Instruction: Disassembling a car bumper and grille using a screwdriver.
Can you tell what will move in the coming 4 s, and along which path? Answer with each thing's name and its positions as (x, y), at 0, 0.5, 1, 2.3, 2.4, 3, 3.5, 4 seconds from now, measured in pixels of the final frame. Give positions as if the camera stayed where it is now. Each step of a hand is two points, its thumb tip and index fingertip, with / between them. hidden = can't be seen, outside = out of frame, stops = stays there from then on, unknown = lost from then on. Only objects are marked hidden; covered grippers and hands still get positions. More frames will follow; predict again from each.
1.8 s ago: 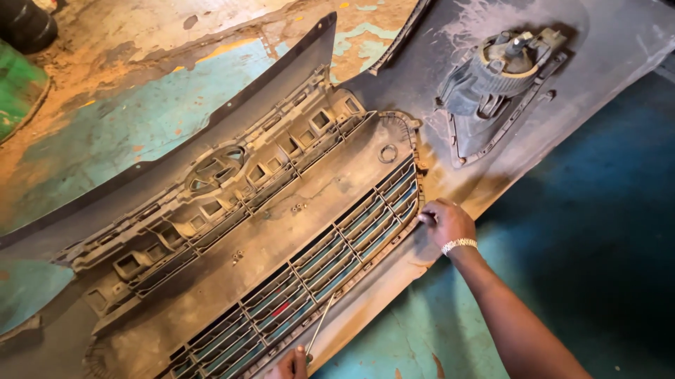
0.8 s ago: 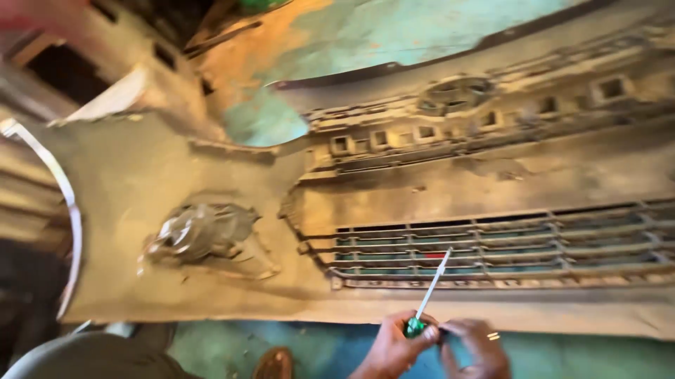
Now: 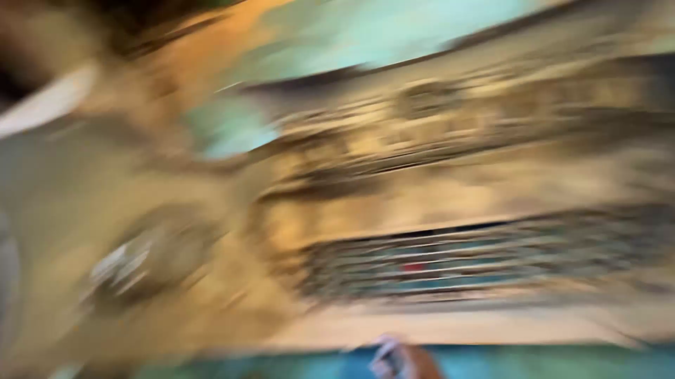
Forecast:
green-handled screwdriver: hidden hidden (468, 300) outside outside outside outside outside

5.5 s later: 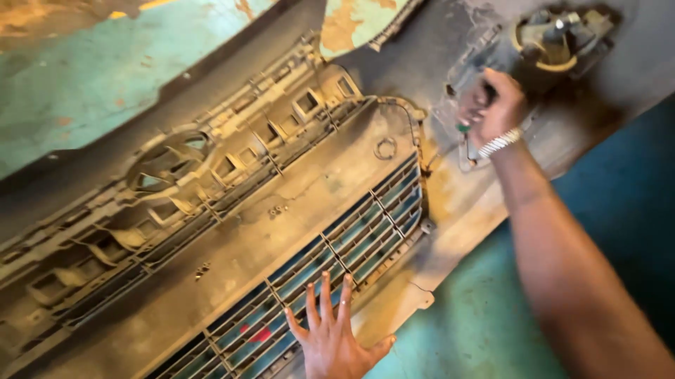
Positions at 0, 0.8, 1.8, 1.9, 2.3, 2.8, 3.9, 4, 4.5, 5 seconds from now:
left hand: (393, 340)/(344, 270) (391, 336)/(343, 268) (391, 333)/(342, 266) (391, 334)/(343, 266) (390, 333)/(342, 267) (389, 331)/(341, 266) (381, 330)/(337, 262) stops
right hand: (488, 67)/(482, 96) (485, 117)/(460, 116) (467, 115)/(489, 122) (465, 121)/(484, 124) (464, 133)/(457, 123) (463, 122)/(475, 120) (441, 135)/(449, 124) (456, 130)/(451, 126) (453, 130)/(449, 126) (446, 133)/(448, 133)

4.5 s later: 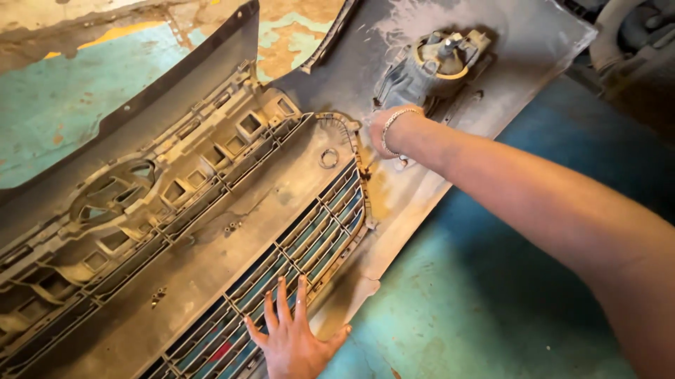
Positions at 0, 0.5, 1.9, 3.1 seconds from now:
right hand: (388, 143)/(386, 140) (384, 146)/(386, 146) (378, 75)/(381, 60) (384, 35)/(385, 56)

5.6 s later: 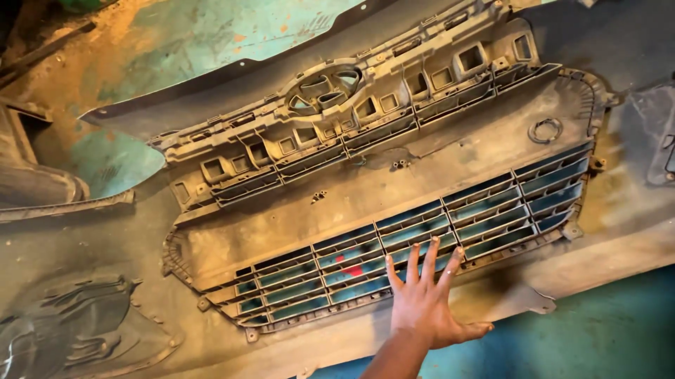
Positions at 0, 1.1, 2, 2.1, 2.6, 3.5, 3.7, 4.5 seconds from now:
left hand: (489, 333)/(457, 247) (491, 334)/(459, 247) (488, 331)/(456, 243) (488, 334)/(456, 245) (479, 344)/(451, 252) (483, 343)/(453, 251) stops

